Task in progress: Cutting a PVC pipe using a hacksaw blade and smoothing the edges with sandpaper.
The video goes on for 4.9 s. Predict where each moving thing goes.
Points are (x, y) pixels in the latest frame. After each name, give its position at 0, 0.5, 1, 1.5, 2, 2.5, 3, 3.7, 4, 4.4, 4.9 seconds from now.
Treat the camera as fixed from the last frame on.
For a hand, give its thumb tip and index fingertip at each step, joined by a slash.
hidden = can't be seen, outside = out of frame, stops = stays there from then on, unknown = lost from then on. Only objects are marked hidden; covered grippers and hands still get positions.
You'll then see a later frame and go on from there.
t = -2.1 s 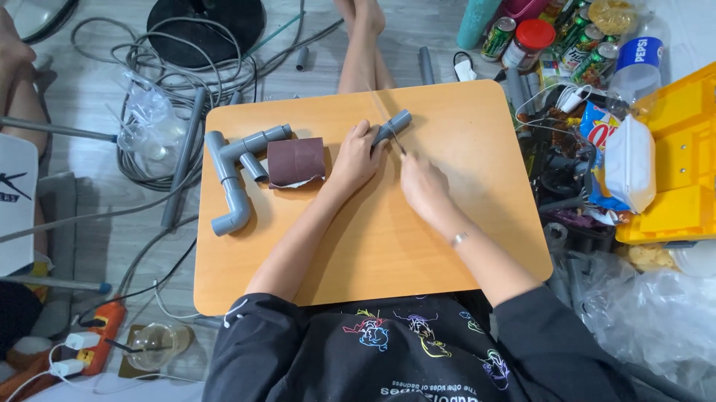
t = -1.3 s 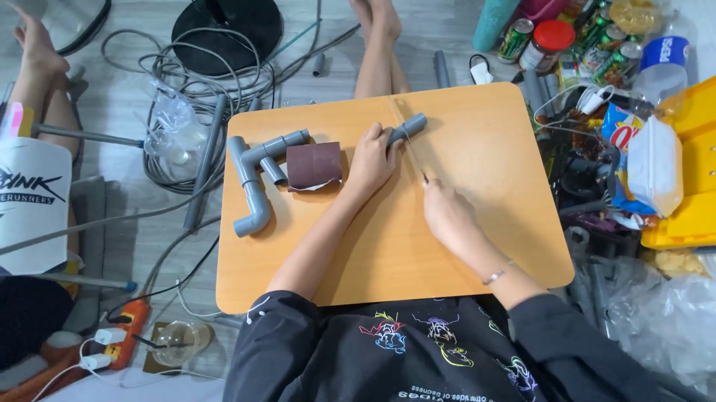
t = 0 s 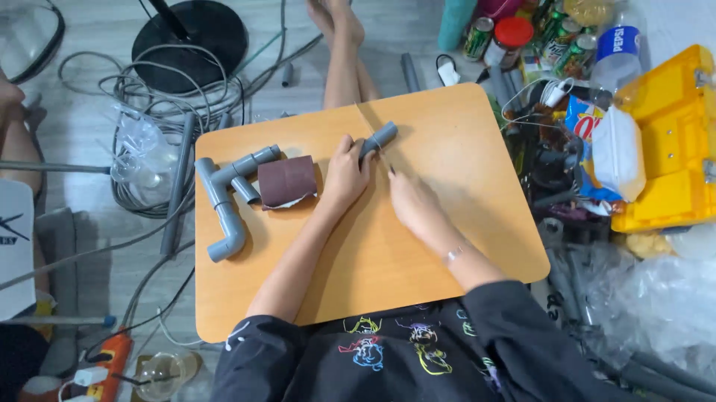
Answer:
hacksaw blade with black handle: (381, 153) (396, 174) (397, 171) (397, 173) (395, 171) (396, 153) (399, 158) (395, 162) (392, 163) (394, 162) (380, 152)
right hand: (390, 175)/(401, 194) (412, 201)/(426, 213) (413, 200)/(421, 200) (423, 207)/(419, 197) (414, 200)/(421, 201) (423, 170)/(429, 178) (421, 189)/(429, 194) (417, 194)/(425, 197) (412, 196)/(419, 192) (415, 191)/(422, 192) (393, 176)/(399, 172)

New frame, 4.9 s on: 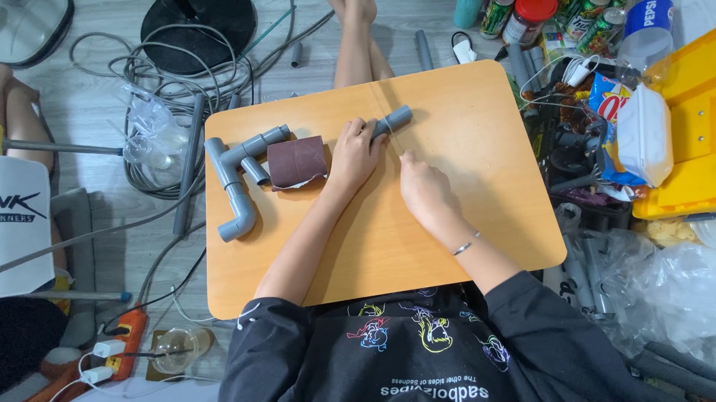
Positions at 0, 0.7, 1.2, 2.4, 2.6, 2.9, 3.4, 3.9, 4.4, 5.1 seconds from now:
short gray PVC pipe: (389, 124) (386, 122) (388, 120) (385, 120) (376, 112) (392, 125) (383, 114) (385, 119) (386, 121) (394, 125)
hacksaw blade with black handle: (394, 138) (394, 141) (390, 134) (404, 153) (398, 139) (397, 137) (406, 144) (399, 147) (401, 148) (397, 129)
left hand: (385, 137)/(375, 122) (383, 132)/(370, 123) (385, 132)/(376, 122) (383, 132)/(374, 124) (372, 126)/(364, 118) (386, 138)/(379, 124) (379, 128)/(368, 118) (379, 128)/(372, 121) (380, 132)/(371, 124) (388, 137)/(382, 126)
right hand: (406, 164)/(412, 160) (409, 169)/(417, 165) (402, 155)/(410, 160) (419, 179)/(426, 187) (418, 163)/(425, 173) (407, 158)/(417, 167) (433, 175)/(441, 176) (417, 180)/(424, 183) (419, 181)/(429, 184) (406, 149)/(415, 153)

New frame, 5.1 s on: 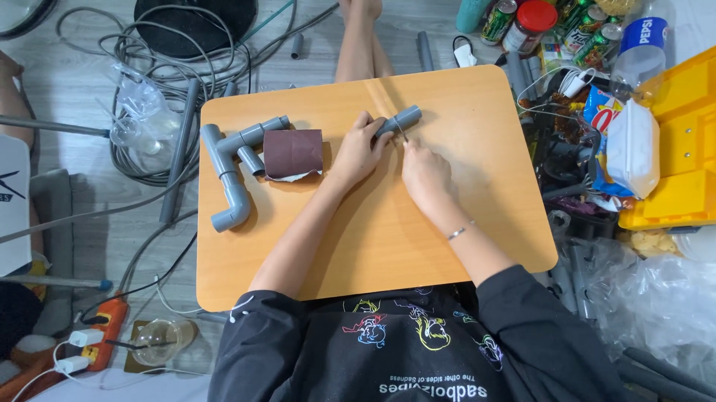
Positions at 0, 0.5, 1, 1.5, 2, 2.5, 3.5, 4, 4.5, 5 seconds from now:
short gray PVC pipe: (397, 123) (389, 104) (422, 80) (385, 99) (384, 99) (385, 103) (350, 99) (369, 103) (379, 104) (370, 103)
hacksaw blade with black handle: (399, 127) (378, 97) (407, 54) (377, 94) (369, 90) (368, 93) (349, 103) (372, 111) (382, 111) (374, 111)
left hand: (391, 133)/(385, 122) (397, 128)/(368, 96) (358, 112)/(366, 104) (350, 107)/(382, 128) (366, 110)/(376, 125) (361, 105)/(372, 131) (329, 100)/(346, 129) (349, 104)/(361, 134) (352, 104)/(368, 134) (346, 104)/(361, 130)
right hand: (408, 147)/(415, 152) (404, 133)/(414, 135) (419, 111)/(425, 112) (401, 120)/(409, 116) (397, 125)/(401, 119) (398, 126)/(400, 121) unknown

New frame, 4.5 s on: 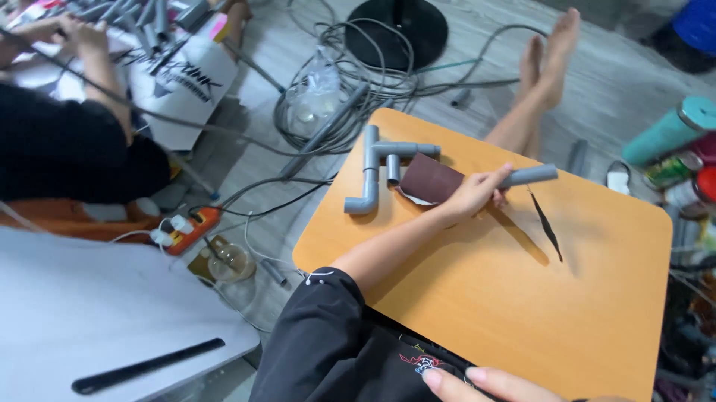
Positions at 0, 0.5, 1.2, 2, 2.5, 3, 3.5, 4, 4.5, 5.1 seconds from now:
short gray PVC pipe: (527, 176) (519, 172) (516, 170) (561, 184) (523, 206) (523, 209) (536, 225) (528, 224) (514, 230) (515, 236)
hacksaw blade with black handle: (527, 184) (519, 181) (518, 178) (559, 184) (524, 208) (524, 213) (531, 221) (526, 207) (506, 225) (513, 246)
left hand: (503, 166)/(501, 196) (497, 163)/(496, 191) (496, 161)/(495, 191) (538, 157)/(527, 193) (509, 185)/(504, 217) (506, 188)/(498, 222) (508, 203)/(502, 232) (484, 186)/(485, 198) (500, 242)/(500, 222) (504, 244)/(496, 225)
right hand: (449, 399)/(435, 382) (316, 386)/(326, 401) (541, 387)/(527, 354) (594, 247)/(597, 234) unknown

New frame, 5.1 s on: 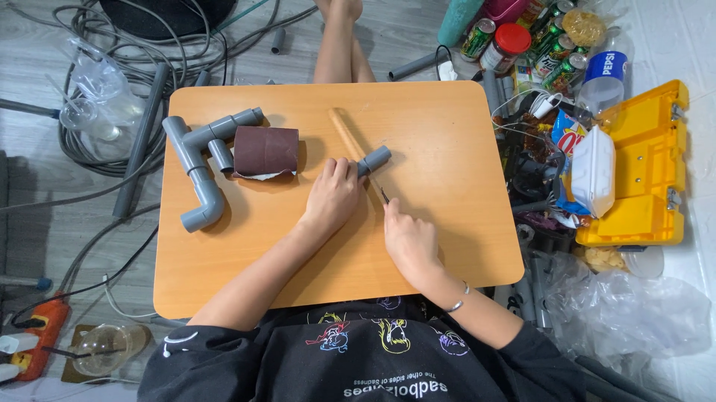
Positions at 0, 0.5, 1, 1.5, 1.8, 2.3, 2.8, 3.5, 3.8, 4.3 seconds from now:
short gray PVC pipe: (369, 164) (360, 153) (374, 167) (364, 154) (362, 153) (340, 129) (331, 147) (327, 146) (328, 145) (335, 148)
hacksaw blade with black handle: (370, 175) (360, 162) (367, 160) (360, 156) (358, 156) (328, 122) (317, 139) (315, 144) (316, 139) (318, 136)
left hand: (362, 176)/(349, 161) (359, 171)/(345, 157) (370, 183)/(361, 166) (358, 167)/(347, 153) (358, 166)/(347, 150) (337, 154)/(330, 137) (333, 163)/(323, 165) (326, 166)/(318, 167) (328, 164)/(323, 166) (334, 167)/(329, 170)
right hand: (389, 214)/(398, 202) (381, 198)/(391, 191) (382, 197)/(390, 192) (374, 195)/(385, 191) (374, 189)/(384, 185) (354, 170)/(365, 170) (346, 184)/(353, 190) (349, 175)/(350, 196) (346, 170)/(347, 192) (348, 168)/(351, 189)

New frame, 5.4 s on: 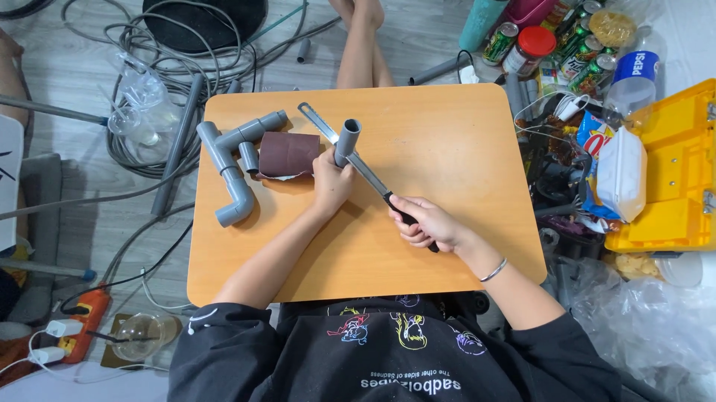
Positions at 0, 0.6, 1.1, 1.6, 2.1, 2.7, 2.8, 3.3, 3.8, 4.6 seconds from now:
short gray PVC pipe: (346, 143) (357, 151) (351, 145) (354, 143) (376, 166) (380, 166) (375, 168) (381, 170) (368, 159) (365, 161)
hacksaw blade with black handle: (367, 175) (374, 176) (369, 172) (372, 171) (367, 160) (366, 159) (369, 169) (368, 164) (350, 154) (347, 153)
left hand: (352, 162)/(346, 166) (361, 169)/(353, 175) (360, 158)/(354, 163) (366, 171)/(358, 174) (379, 173)/(370, 181) (379, 183)/(374, 185) (368, 176)/(367, 175) (378, 189)/(374, 191) (370, 179)/(363, 185) (371, 177)/(368, 158)
right hand: (394, 195)/(400, 218) (399, 201)/(403, 225) (393, 191)/(397, 216) (395, 194)/(400, 218) (389, 191)/(388, 217) (393, 190)/(394, 216) (394, 199)/(396, 226) (395, 192)/(397, 218) (387, 198)/(393, 186) (384, 193)/(383, 183)

